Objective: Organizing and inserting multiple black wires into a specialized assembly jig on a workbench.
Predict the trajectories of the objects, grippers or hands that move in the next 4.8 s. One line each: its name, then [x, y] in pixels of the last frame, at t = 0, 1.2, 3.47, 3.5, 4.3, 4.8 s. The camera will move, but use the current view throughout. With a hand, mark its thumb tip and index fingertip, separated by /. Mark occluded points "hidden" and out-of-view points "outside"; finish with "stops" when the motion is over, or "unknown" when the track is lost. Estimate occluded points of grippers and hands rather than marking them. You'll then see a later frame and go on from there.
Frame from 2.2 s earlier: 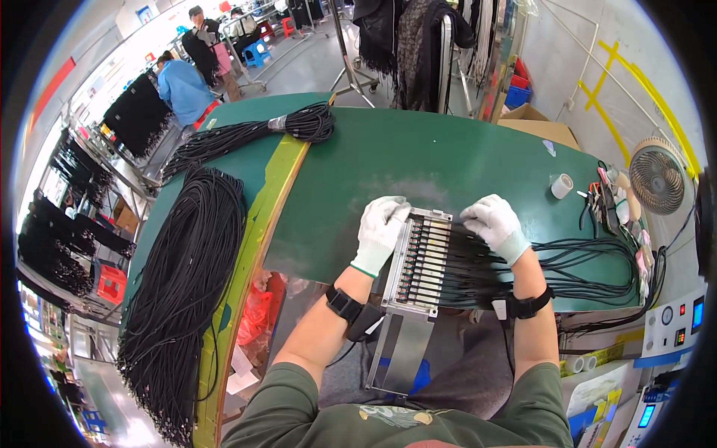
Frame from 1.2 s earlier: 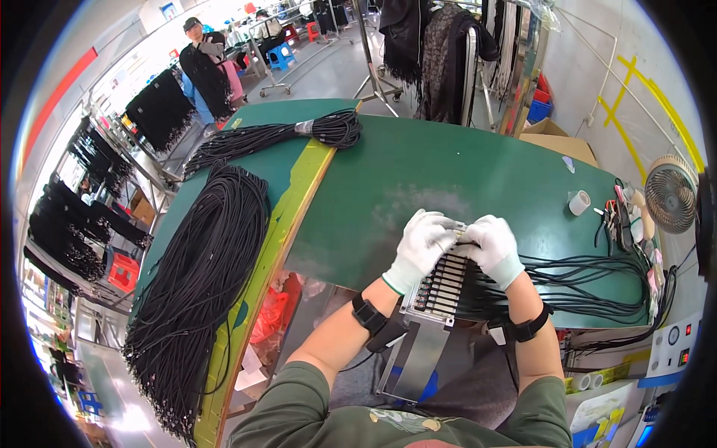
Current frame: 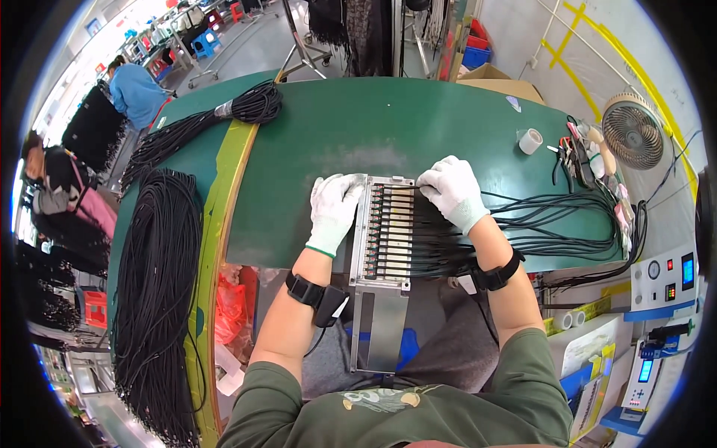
metal jig with hinged lid: hidden hidden [572, 386] [572, 385] [490, 356] [458, 324]
bunch of black cables: hidden hidden [505, 394] [504, 392] [445, 359] [441, 346]
left hand: [359, 187]/[357, 180] [351, 207]/[355, 197] [380, 282]/[405, 283] [381, 283]/[405, 283] [457, 373]/[481, 347] [425, 339]/[437, 322]
right hand: [423, 188]/[424, 186] [402, 324]/[372, 316] [585, 408]/[578, 413] [586, 407]/[578, 412] [575, 345]/[583, 344] [574, 372]/[586, 381]

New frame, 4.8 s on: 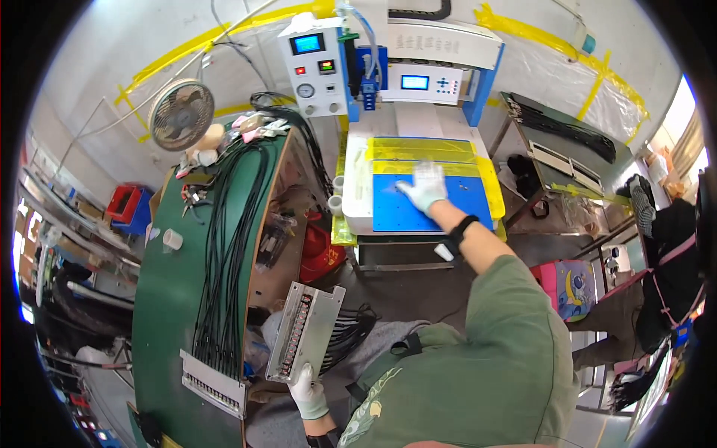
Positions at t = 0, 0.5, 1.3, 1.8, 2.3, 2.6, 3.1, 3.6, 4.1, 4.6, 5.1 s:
metal jig with hinged lid: [213, 384] [213, 384] [201, 370] [158, 260] [473, 109] [450, 165] [439, 172] [438, 173] [429, 157] stops
metal jig with hinged lid: [306, 333] [246, 375] [243, 358] [220, 382] [195, 367] stops
bunch of black cables: [226, 263] [226, 263] [215, 291] [249, 230] [459, 240] [461, 223] [446, 238] [442, 242] [434, 216] stops
bunch of black cables: [351, 330] [308, 337] [300, 321] [286, 348] [268, 332] stops
left hand: [308, 367]/[298, 353] [261, 392]/[256, 378] [262, 374]/[255, 366] [231, 396]/[226, 387] [204, 393]/[197, 383] [197, 393]/[194, 384] [195, 396]/[195, 387] [194, 397]/[195, 389] [195, 397]/[196, 388] [195, 397]/[193, 388] [206, 396]/[195, 393]
right hand: [405, 185]/[424, 164] [195, 325]/[188, 311] [198, 356]/[187, 340] [233, 116]/[226, 87] [501, 95]/[487, 104] [473, 156]/[481, 158] [458, 163]/[469, 164] [456, 163]/[469, 162] [497, 200]/[495, 183] [496, 215]/[497, 192] [295, 245]/[296, 243]

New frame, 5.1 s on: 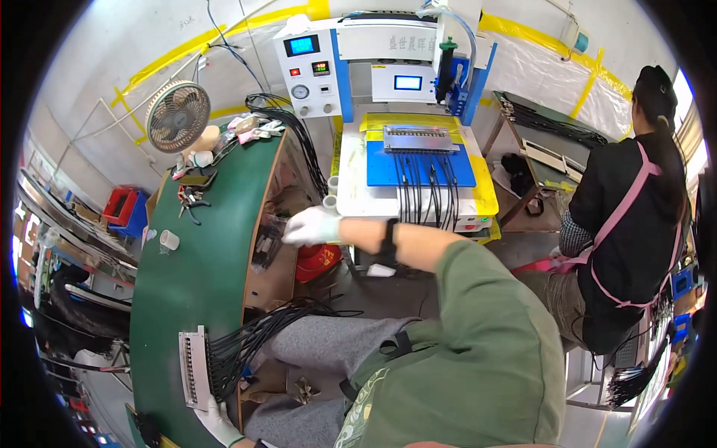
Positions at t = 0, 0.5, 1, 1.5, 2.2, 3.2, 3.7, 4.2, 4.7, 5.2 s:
metal jig with hinged lid: [196, 368] [203, 365] [206, 364] [205, 365] [211, 360] [224, 354] [226, 359] [230, 352] [221, 363] [221, 363]
bunch of black cables: [263, 327] [263, 327] [263, 327] [263, 327] [245, 355] [275, 362] [274, 368] [282, 374] [265, 350] [242, 381]
left hand: [204, 394]/[193, 392] [224, 397]/[203, 396] [210, 415]/[193, 413] outside [239, 395]/[203, 393] [247, 396]/[211, 390] [248, 403]/[214, 394] [243, 399]/[213, 390] [264, 393]/[225, 376] [171, 436]/[182, 430]
right hand: [289, 240]/[291, 239] [202, 325]/[215, 326] [176, 395]/[166, 383] [260, 318]/[266, 310] [239, 371]/[241, 378] [280, 375]/[283, 381] [281, 382]/[286, 391] [293, 386]/[297, 391] [276, 371]/[279, 376] [290, 329]/[276, 323]

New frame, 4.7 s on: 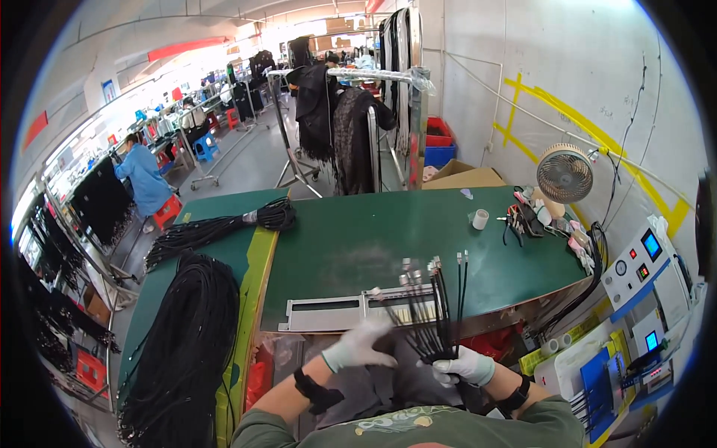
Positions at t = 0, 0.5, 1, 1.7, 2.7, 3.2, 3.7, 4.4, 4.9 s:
metal jig with hinged lid: [403, 306] [403, 306] [403, 306] [403, 306] [368, 289] stops
bunch of black cables: [438, 347] [394, 330] [371, 226] [379, 230] stops
left hand: [392, 355]/[394, 313] [312, 265]/[330, 281] [254, 250]/[266, 250] [310, 272]/[309, 268] [317, 346]/[308, 340] [206, 290]/[203, 290] [206, 289]/[192, 290] [183, 277]/[178, 278] [196, 278]/[190, 277]
right hand: [433, 366]/[419, 366] [452, 359]/[453, 345] [435, 196]/[433, 193] [471, 244]/[467, 239] [376, 300]/[371, 290] [377, 292]/[372, 288] [377, 291]/[372, 289] unknown

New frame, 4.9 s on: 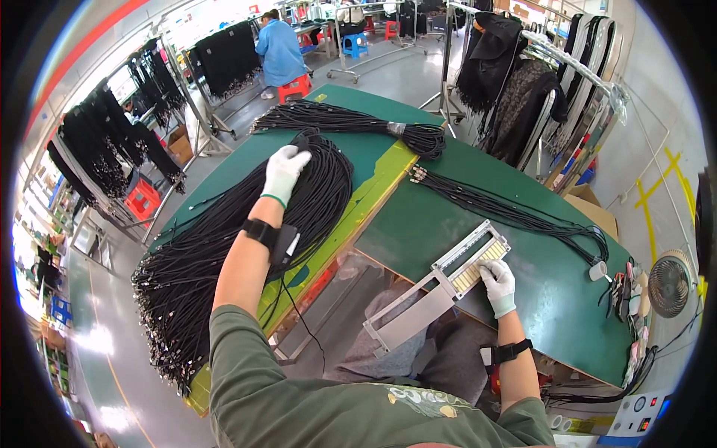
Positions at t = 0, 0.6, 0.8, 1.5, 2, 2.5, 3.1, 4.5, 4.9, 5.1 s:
bunch of black cables: [297, 157] [303, 171] [303, 170] [306, 171] [297, 156] [306, 156] [239, 192] [262, 284] [250, 315] [377, 306]
left hand: [314, 159]/[306, 155] [304, 156]/[310, 155] [305, 155]/[310, 155] [307, 158]/[311, 159] [306, 152]/[308, 157] [319, 167]/[311, 165] [292, 169]/[289, 180] [215, 255]/[215, 242] [137, 226]/[134, 212] [198, 211]/[200, 201]
right hand: [483, 270]/[481, 265] [485, 270]/[482, 265] [485, 270]/[482, 265] [484, 270]/[482, 264] [485, 270]/[482, 265] [485, 270]/[483, 265] [497, 241]/[490, 235] [577, 240]/[553, 214] [554, 246]/[545, 257] [566, 278]/[557, 282]

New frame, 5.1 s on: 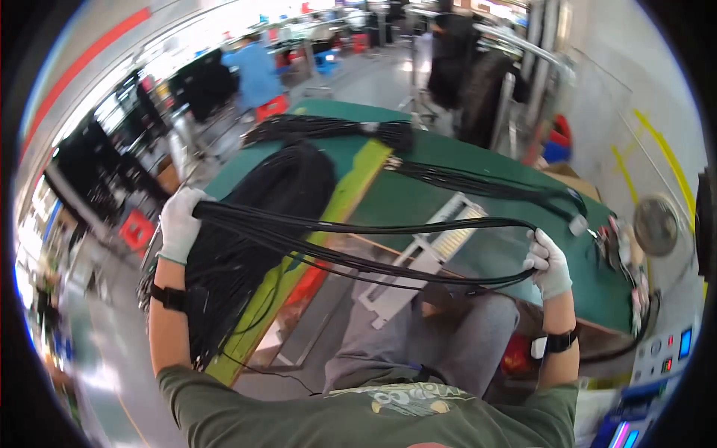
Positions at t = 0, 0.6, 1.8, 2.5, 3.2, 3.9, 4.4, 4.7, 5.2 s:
metal jig with hinged lid: [450, 227] [450, 227] [458, 237] [461, 237] [459, 235] stops
bunch of black cables: [364, 246] [528, 273] [536, 268] [541, 272] [541, 261] stops
left hand: [202, 208]/[204, 198] [472, 251]/[472, 242] [434, 253]/[425, 221] [455, 263]/[449, 223] [447, 261]/[442, 230] [452, 260]/[450, 254] [434, 248]/[432, 243] [432, 248]/[432, 241] [455, 267]/[456, 254]
right hand: [541, 229]/[533, 234] [562, 270]/[580, 248] [493, 260]/[500, 250] [493, 267]/[494, 253] [484, 252]/[488, 249] [461, 263]/[463, 256] [472, 261]/[474, 258] [469, 264]/[472, 261] [465, 268]/[468, 264]

